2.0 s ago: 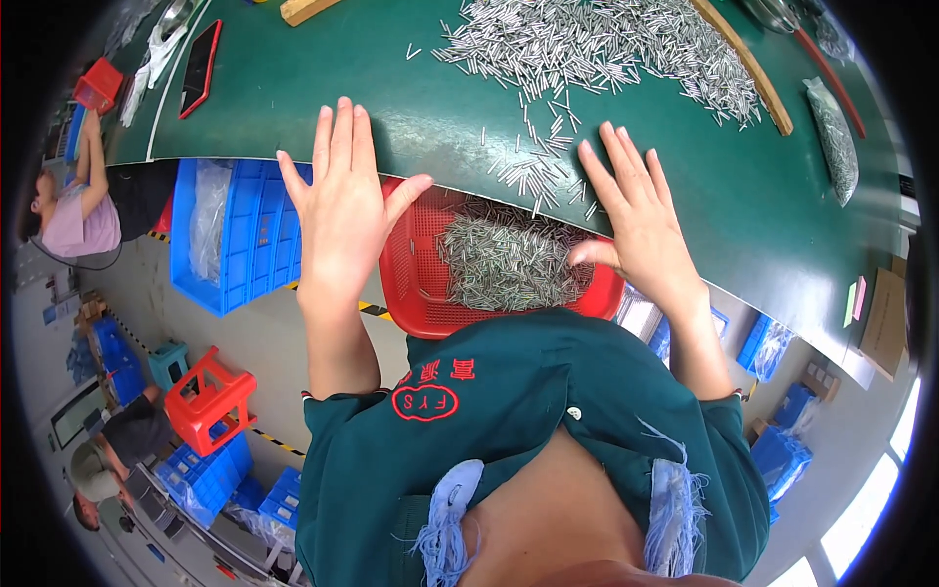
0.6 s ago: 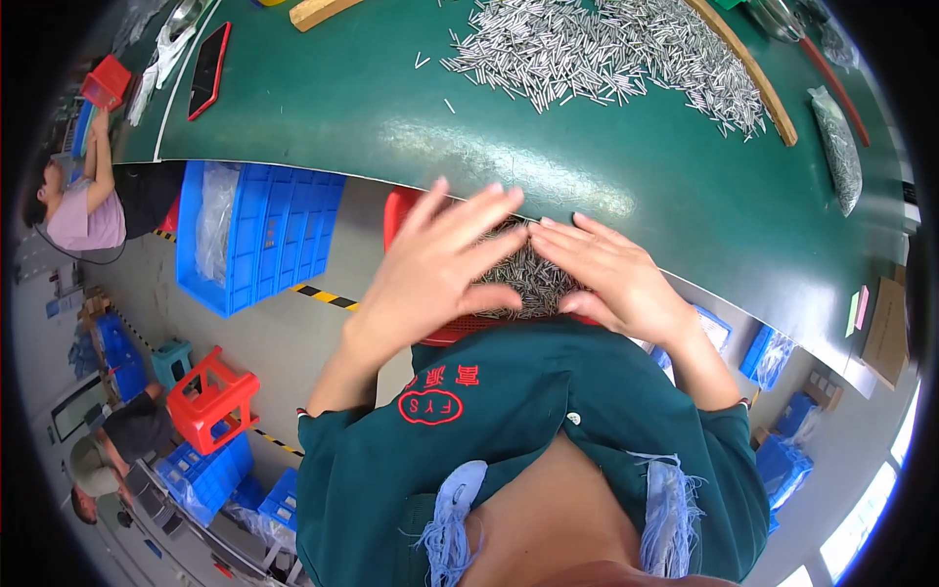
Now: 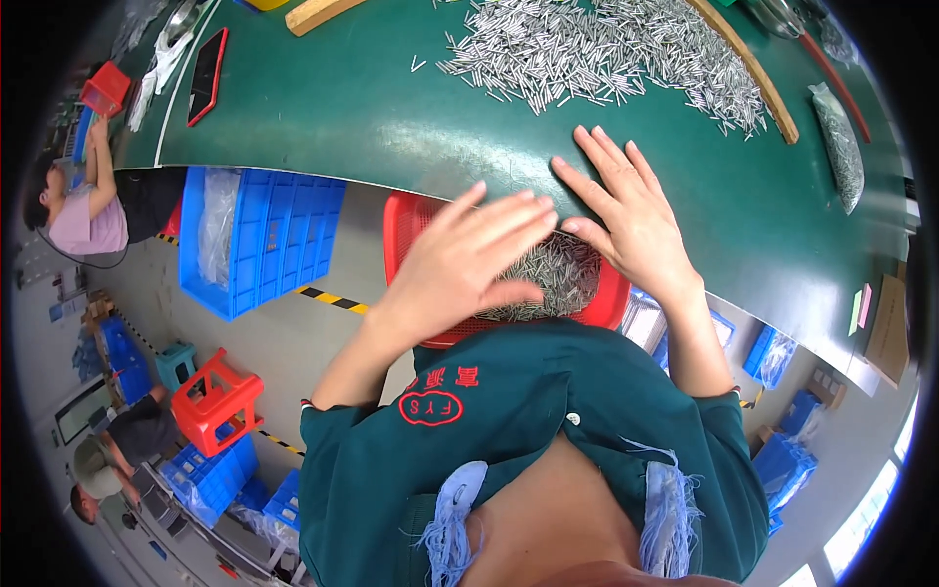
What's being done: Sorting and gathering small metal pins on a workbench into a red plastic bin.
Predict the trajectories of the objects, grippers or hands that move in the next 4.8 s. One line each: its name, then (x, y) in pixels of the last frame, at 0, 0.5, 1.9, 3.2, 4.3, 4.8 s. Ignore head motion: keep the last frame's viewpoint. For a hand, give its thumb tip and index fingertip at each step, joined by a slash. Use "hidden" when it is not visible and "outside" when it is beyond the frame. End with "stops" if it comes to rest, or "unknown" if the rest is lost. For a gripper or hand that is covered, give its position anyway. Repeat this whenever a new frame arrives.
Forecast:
bunch of small metal pins: hidden (474, 69) (544, 149) (545, 166) (558, 183) (588, 192)
left hand: (528, 280)/(539, 199) (482, 95)/(475, 89) (551, 248)/(543, 151) (539, 261)/(545, 212) (530, 232)/(528, 165) (570, 266)/(586, 189)
right hand: (566, 224)/(561, 156) (566, 219)/(560, 164) (543, 276)/(555, 153) unknown

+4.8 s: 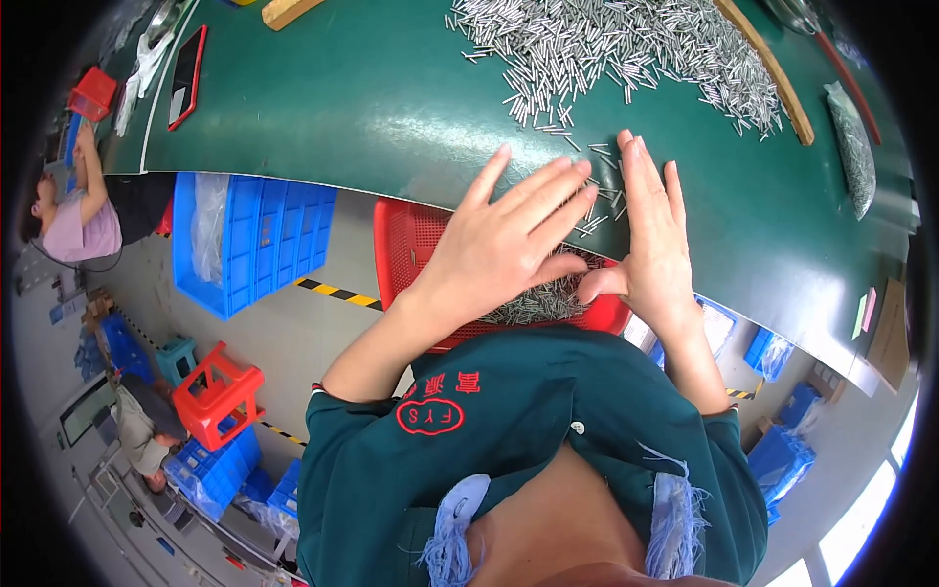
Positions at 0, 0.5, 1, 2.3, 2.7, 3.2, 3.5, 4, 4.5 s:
bunch of small metal pins: (591, 194) (586, 194) (553, 208) (561, 197) (575, 199) (588, 201) (565, 190) (577, 186) (545, 187)
left hand: (570, 271)/(590, 191) (572, 254)/(584, 163) (523, 200)/(515, 134) (515, 171)/(519, 120) (549, 197)/(554, 137) (571, 228)/(577, 141) (535, 195)/(523, 101) (581, 209)/(577, 108) (528, 208)/(497, 94)
right hand: (564, 297)/(633, 140) (569, 287)/(624, 126) (558, 319)/(565, 166) (550, 236)/(578, 118) (559, 243)/(586, 123) unknown

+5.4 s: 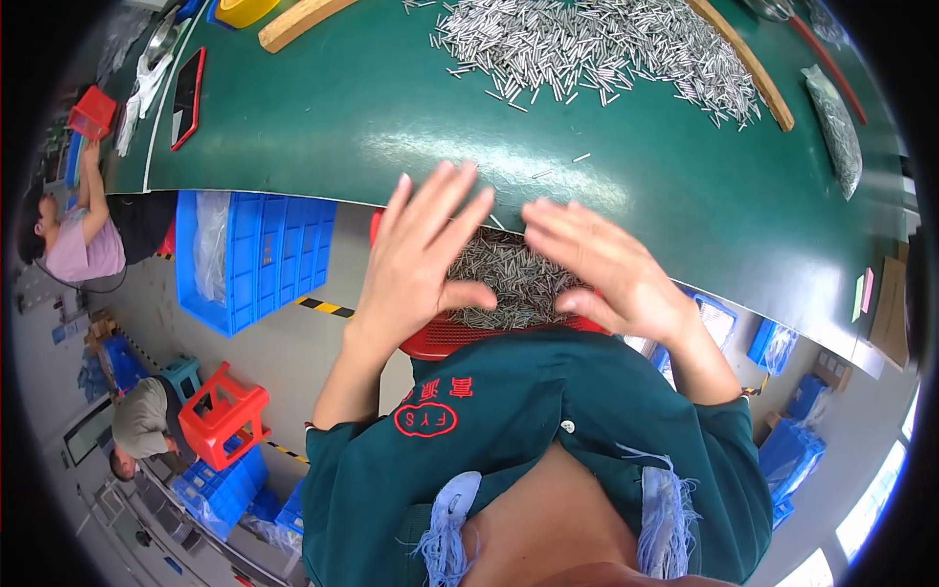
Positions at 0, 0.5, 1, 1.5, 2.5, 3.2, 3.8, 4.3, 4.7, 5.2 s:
bunch of small metal pins: hidden hidden hidden (507, 52) (535, 132) (527, 132) (533, 139) (531, 135) (532, 137) (526, 183)
left hand: (504, 316)/(491, 198) (554, 303)/(555, 203) (460, 199)/(410, 115) (537, 112)/(497, 30) (537, 216)/(488, 108) (528, 267)/(535, 216) (539, 270)/(539, 196) (561, 265)/(553, 170) (556, 271)/(542, 173) (529, 290)/(517, 188)
right hand: (552, 306)/(528, 227) (598, 248)/(613, 142) (616, 170)/(639, 111) (556, 172)/(598, 74) (563, 262)/(599, 160) (567, 311)/(576, 206) (568, 302)/(582, 186) (557, 277)/(576, 154) (557, 286)/(565, 153) (551, 313)/(536, 183)

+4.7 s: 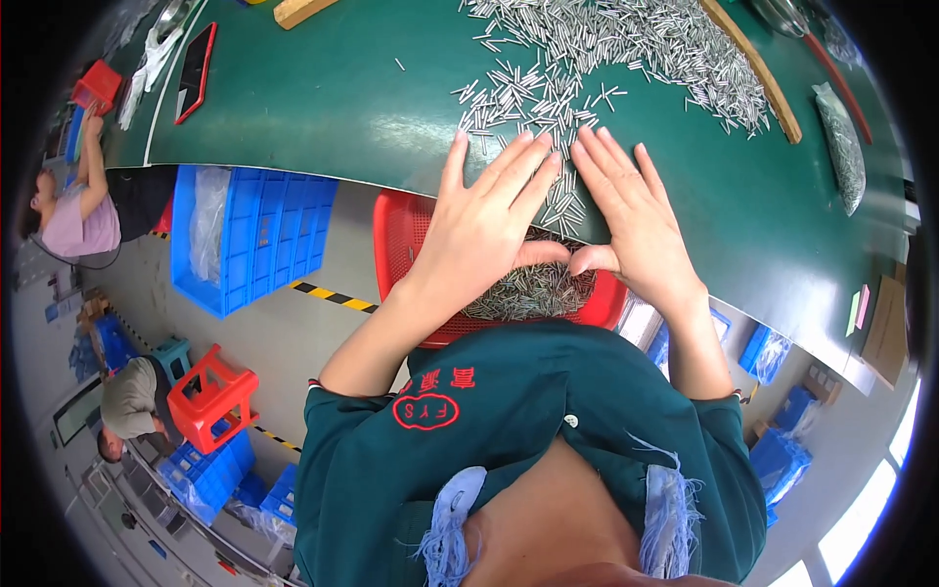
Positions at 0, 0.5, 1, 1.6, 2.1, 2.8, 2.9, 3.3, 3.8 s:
bunch of small metal pins: (546, 129) (537, 175) (546, 197) (539, 228) hidden hidden hidden hidden hidden
left hand: (561, 265)/(554, 166) (533, 282)/(527, 179) (460, 214)/(456, 166) (523, 246)/(528, 209) (561, 192)/(557, 126) (545, 269)/(552, 165) (567, 260)/(577, 152) (595, 270)/(607, 169) (607, 232)/(603, 138)
right hand: (562, 280)/(578, 148) (554, 306)/(547, 175) (580, 291)/(591, 172) (540, 306)/(540, 186) (557, 211)/(591, 107) (594, 239)/(634, 136) (589, 232)/(628, 132) (593, 252)/(632, 142) (600, 231)/(639, 135)

